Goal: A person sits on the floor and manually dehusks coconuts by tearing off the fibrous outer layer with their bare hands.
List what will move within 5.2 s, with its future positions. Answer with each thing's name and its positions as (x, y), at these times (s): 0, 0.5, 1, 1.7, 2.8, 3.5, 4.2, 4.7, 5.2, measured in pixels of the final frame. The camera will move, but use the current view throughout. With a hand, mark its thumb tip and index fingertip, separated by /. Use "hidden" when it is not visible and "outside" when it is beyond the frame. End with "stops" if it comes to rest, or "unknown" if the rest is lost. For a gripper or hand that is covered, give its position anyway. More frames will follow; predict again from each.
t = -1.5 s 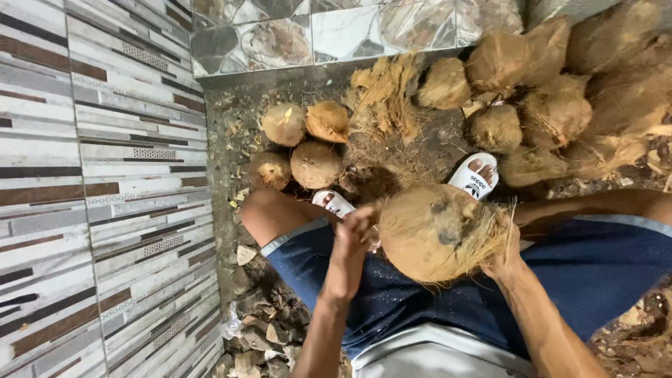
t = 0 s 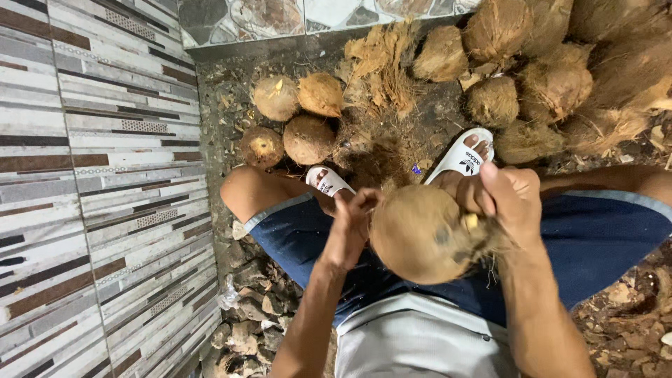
partly husked coconut: (420, 234) (413, 228) (419, 238) (412, 234) (416, 240) (411, 241) (404, 239) (402, 245) (407, 225)
long tuft of husk fibre: hidden hidden hidden hidden hidden (468, 205) (463, 202) (487, 194) (487, 221)
left hand: (344, 212)/(390, 191) (384, 243)/(396, 185) (394, 238)/(389, 187) (376, 219)/(389, 192) (370, 224)/(396, 204) (365, 224)/(387, 204) (368, 220)/(392, 201) (367, 221)/(395, 199) (385, 226)/(384, 181)
right hand: (482, 169)/(487, 223) (519, 172)/(478, 195) (490, 161)/(465, 209) (446, 176)/(457, 205) (458, 159)/(462, 209) (451, 199)/(453, 222) (456, 215)/(450, 207) (464, 189)/(451, 214) (459, 197)/(452, 232)

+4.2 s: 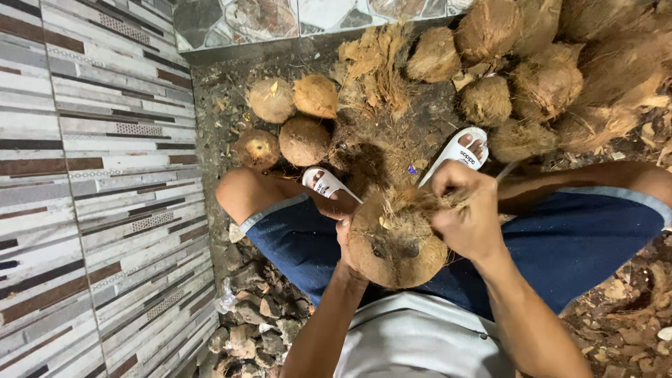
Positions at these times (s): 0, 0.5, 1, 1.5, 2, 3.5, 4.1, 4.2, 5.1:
partly husked coconut: (398, 238) (396, 244) (399, 224) (389, 222) (389, 215) (414, 211) (407, 210) (389, 213) (346, 200)
long tuft of husk fibre: (454, 200) (476, 192) (475, 219) (447, 211) (465, 209) (474, 233) (556, 146) (601, 146) (418, 151)
left hand: (362, 220)/(386, 201) (361, 220)/(388, 199) (378, 224)/(376, 181) (386, 224)/(373, 188) (344, 202)/(367, 188) (389, 196)/(388, 192) (362, 180)/(385, 175) (344, 182)/(373, 176) (315, 180)/(333, 176)
right hand: (447, 212)/(442, 205) (455, 186)/(443, 212) (450, 194)/(444, 229) (428, 199)/(429, 228) (442, 196)/(409, 182) (407, 254)/(409, 210) (569, 146)/(534, 192) (643, 141)/(592, 182) (416, 171)/(415, 169)

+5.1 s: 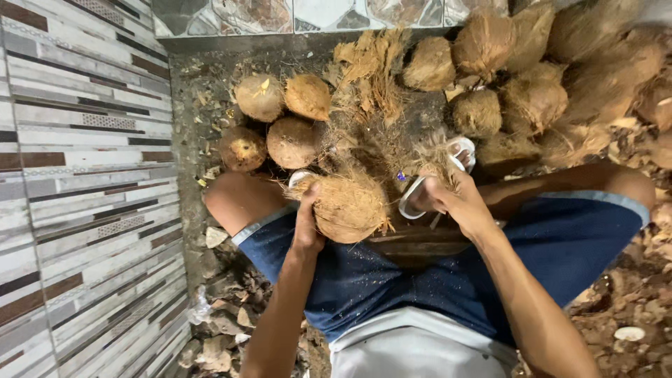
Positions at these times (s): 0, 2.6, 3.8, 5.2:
partly husked coconut: (349, 207) (358, 233) (429, 216) (413, 230)
long tuft of husk fibre: (438, 163) (376, 61) (391, 100) (391, 100)
left hand: (319, 185)/(334, 181) (329, 232)/(333, 227) (357, 203)/(408, 193) (396, 205)/(401, 192)
right hand: (426, 181)/(424, 178) (367, 85)/(392, 72) (468, 253)/(452, 179) (439, 220)/(441, 245)

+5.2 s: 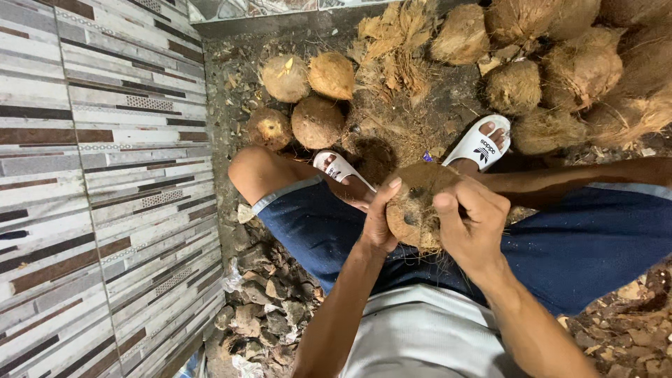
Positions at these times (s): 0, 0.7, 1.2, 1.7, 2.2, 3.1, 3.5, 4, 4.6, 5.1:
partly husked coconut: (422, 206) (432, 206) (441, 234) (432, 212) (436, 221) (432, 222) (429, 220) (425, 224) (416, 220) (417, 227)
small tuft of husk fibre: hidden hidden hidden hidden (485, 190) (465, 184) (472, 180) (472, 181) (469, 187) (503, 169)
left hand: (406, 181)/(417, 170) (384, 177)/(408, 165) (404, 208)/(428, 200) (401, 196)/(410, 169) (393, 203)/(411, 179) (385, 201)/(409, 188) (379, 201)/(404, 188) (374, 196)/(391, 183) (363, 195)/(384, 185) (347, 194)/(370, 186)
right hand: (442, 192)/(446, 220) (516, 199)/(510, 225) (505, 191)/(501, 222) (523, 158)/(492, 201) (533, 117)/(507, 152) (494, 153)/(488, 200) (526, 165)/(490, 203) (464, 187)/(486, 224) (455, 191)/(470, 210) (475, 173)/(478, 193)

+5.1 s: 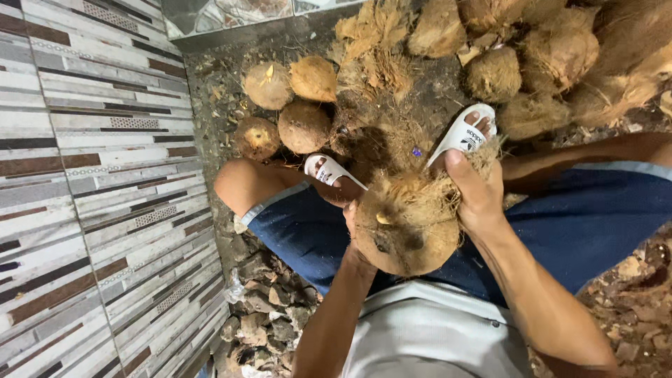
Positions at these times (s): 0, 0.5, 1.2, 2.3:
partly husked coconut: (406, 225) (404, 225) (394, 219) (350, 185)
small tuft of husk fibre: (481, 161) (490, 165) (513, 164) hidden
left hand: (337, 197)/(359, 187) (334, 193)/(360, 185) (341, 186)/(385, 177) (327, 187)/(333, 182)
right hand: (454, 167)/(459, 187) (470, 160)/(442, 169) (497, 144)/(463, 158) (420, 140)/(407, 151)

